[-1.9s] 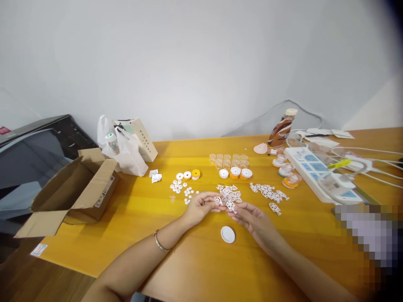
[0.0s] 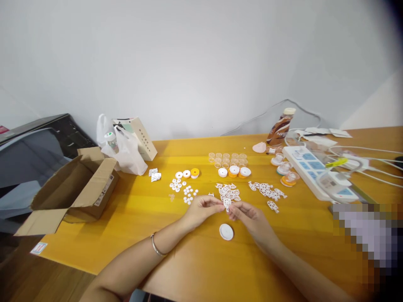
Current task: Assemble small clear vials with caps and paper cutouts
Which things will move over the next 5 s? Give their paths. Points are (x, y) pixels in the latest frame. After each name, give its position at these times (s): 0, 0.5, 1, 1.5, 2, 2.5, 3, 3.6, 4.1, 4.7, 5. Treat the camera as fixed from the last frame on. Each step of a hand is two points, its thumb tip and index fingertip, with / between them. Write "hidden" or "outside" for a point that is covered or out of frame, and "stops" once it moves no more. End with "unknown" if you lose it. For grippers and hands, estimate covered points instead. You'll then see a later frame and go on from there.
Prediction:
white printed paper cutout: (227, 205) (225, 206) (227, 215) (224, 207) (218, 202) (217, 200) (218, 199) (223, 208) (224, 210) (225, 206) (224, 206)
white printed paper cutout: (227, 206) (227, 209) (228, 217) (225, 210) (231, 203) (230, 202) (228, 203) (225, 211) (224, 211) (226, 208) (225, 207)
left hand: (225, 208)/(224, 206) (226, 209)/(224, 212) (226, 210)/(229, 207) (224, 205)/(226, 202) (217, 203)/(220, 199) (220, 203)/(220, 203) (218, 200)/(221, 195) (223, 205)/(228, 202) (223, 206)/(228, 203) (225, 207)/(225, 199) (226, 207)/(224, 205)
right hand: (230, 206)/(229, 212) (229, 209)/(229, 216) (228, 213)/(227, 219) (224, 213)/(225, 219) (233, 204)/(233, 207) (231, 205)/(231, 209) (229, 206)/(228, 212) (225, 213)/(225, 220) stops

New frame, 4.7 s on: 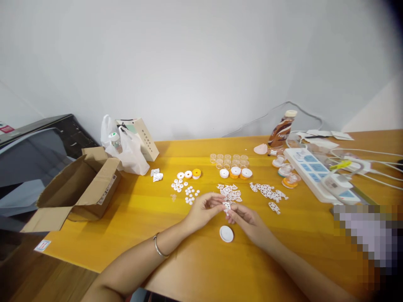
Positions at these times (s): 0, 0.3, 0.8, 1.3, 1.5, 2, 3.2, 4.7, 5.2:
round white and orange base: (227, 234) (227, 234) (227, 234) (226, 228) (225, 226) (227, 226) (225, 216) (229, 217) (229, 218)
white printed paper cutout: (227, 206) (226, 206) (225, 207) (224, 218) (224, 219) (225, 222) (223, 211) (227, 212) (227, 214)
white printed paper cutout: (227, 209) (227, 208) (225, 208) (225, 219) (225, 220) (226, 223) (224, 211) (227, 213) (228, 215)
clear plastic vial: (213, 158) (213, 158) (213, 158) (213, 158) (213, 158) (213, 158) (213, 158) (225, 209) (224, 211)
left hand: (227, 207)/(226, 199) (227, 207)/(225, 206) (226, 204)/(223, 205) (226, 224)/(227, 218) (225, 223)/(227, 220) (226, 227)/(224, 227) (210, 161)/(214, 153) (227, 211)/(227, 199) (227, 213)/(224, 204)
right hand: (228, 211)/(227, 217) (227, 211)/(227, 217) (227, 210)/(226, 214) (224, 231)/(228, 228) (223, 229)/(225, 225) (223, 230)/(225, 225) (225, 223)/(221, 210) (227, 221)/(222, 211) (227, 223)/(221, 214)

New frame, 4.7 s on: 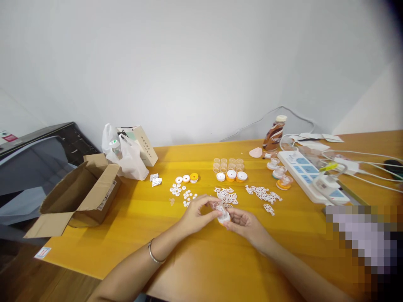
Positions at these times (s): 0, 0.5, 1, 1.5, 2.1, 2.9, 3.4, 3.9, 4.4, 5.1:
left hand: (222, 213)/(222, 202) (222, 215)/(220, 206) (221, 211)/(225, 200) (225, 215)/(220, 210) (220, 211)/(220, 200) (219, 213)/(227, 203) stops
right hand: (223, 223)/(218, 214) (223, 224)/(217, 217) (222, 222)/(218, 218) (221, 223)/(217, 218) (222, 221)/(218, 213) (224, 223)/(221, 224) (222, 223)/(218, 216) (223, 222)/(220, 221) (226, 219)/(224, 225) (224, 222)/(220, 222)

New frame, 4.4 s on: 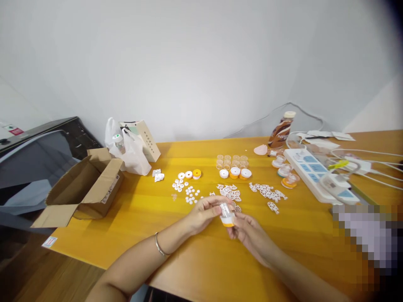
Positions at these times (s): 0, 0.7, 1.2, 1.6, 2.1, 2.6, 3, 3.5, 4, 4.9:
round white and orange base: (228, 221) (227, 221) (229, 218) (229, 216) (230, 221) (232, 216) (233, 215) (234, 217) (229, 211) (223, 205)
white printed paper cutout: (225, 211) (226, 212) (227, 209) (227, 206) (227, 213) (228, 207) (229, 206) (230, 209) (225, 203) (220, 198)
white printed paper cutout: (226, 212) (227, 213) (227, 210) (227, 207) (227, 213) (229, 207) (229, 207) (231, 210) (225, 204) (221, 199)
clear plastic vial: (225, 211) (226, 211) (227, 209) (227, 207) (227, 211) (228, 206) (228, 205) (229, 208) (224, 202) (220, 198)
left hand: (224, 209)/(232, 200) (222, 206)/(230, 199) (223, 205)/(227, 195) (223, 204)/(227, 192) (229, 211)/(235, 209) (229, 215)/(236, 208) (231, 214)/(236, 208) (233, 216)/(235, 215) (228, 209)/(231, 208) (224, 203)/(227, 202)
right hand: (230, 216)/(228, 222) (228, 218)/(224, 219) (228, 217)/(223, 215) (228, 217)/(224, 214) (230, 218)/(230, 226) (236, 209)/(226, 217) (241, 205)/(226, 216) (241, 207)/(227, 214) (231, 202)/(219, 200) (228, 199)/(220, 199)

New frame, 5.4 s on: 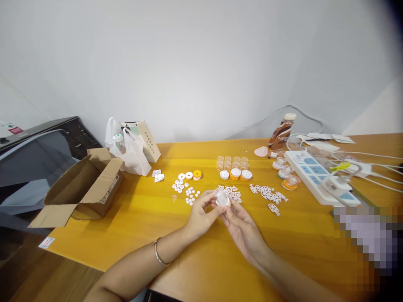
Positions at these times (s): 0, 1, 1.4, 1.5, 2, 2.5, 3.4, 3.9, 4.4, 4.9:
round white and orange base: (224, 204) (267, 165) stops
clear plastic vial: (221, 197) (269, 160) stops
small white disc: hidden hidden hidden hidden hidden hidden (177, 183) (225, 233) stops
left hand: (226, 205)/(227, 198) (251, 280)/(264, 268) (247, 272)/(259, 257) (240, 269)/(251, 252) (222, 269)/(232, 239) (220, 261)/(229, 238) (180, 188)/(182, 187) (226, 234)/(225, 232) (191, 183)/(192, 179) (184, 178)/(183, 175)
right hand: (227, 206)/(225, 195) (267, 155)/(270, 156) (268, 156)/(274, 155) (263, 165)/(268, 156) (250, 261)/(239, 232) (246, 261)/(234, 235) stops

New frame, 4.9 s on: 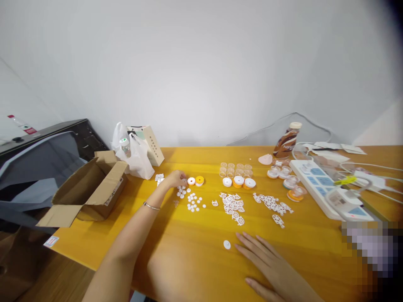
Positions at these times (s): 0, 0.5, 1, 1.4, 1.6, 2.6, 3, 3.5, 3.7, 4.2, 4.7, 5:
round white cap with center hole: (184, 182) (212, 203) (227, 245) (227, 239) stops
tiny thin pin: hidden hidden hidden hidden hidden hidden hidden (176, 201) (175, 202) (212, 219) (229, 226) (230, 226)
left hand: (186, 183)/(186, 180) (208, 206)/(212, 196) (228, 254)/(236, 239) (228, 248)/(234, 231) (227, 248)/(233, 231) (218, 259)/(223, 227) (184, 205)/(187, 202) (172, 200)/(174, 200) (171, 199)/(174, 201) (208, 214)/(209, 217) (228, 224)/(226, 223) (228, 226)/(229, 225)

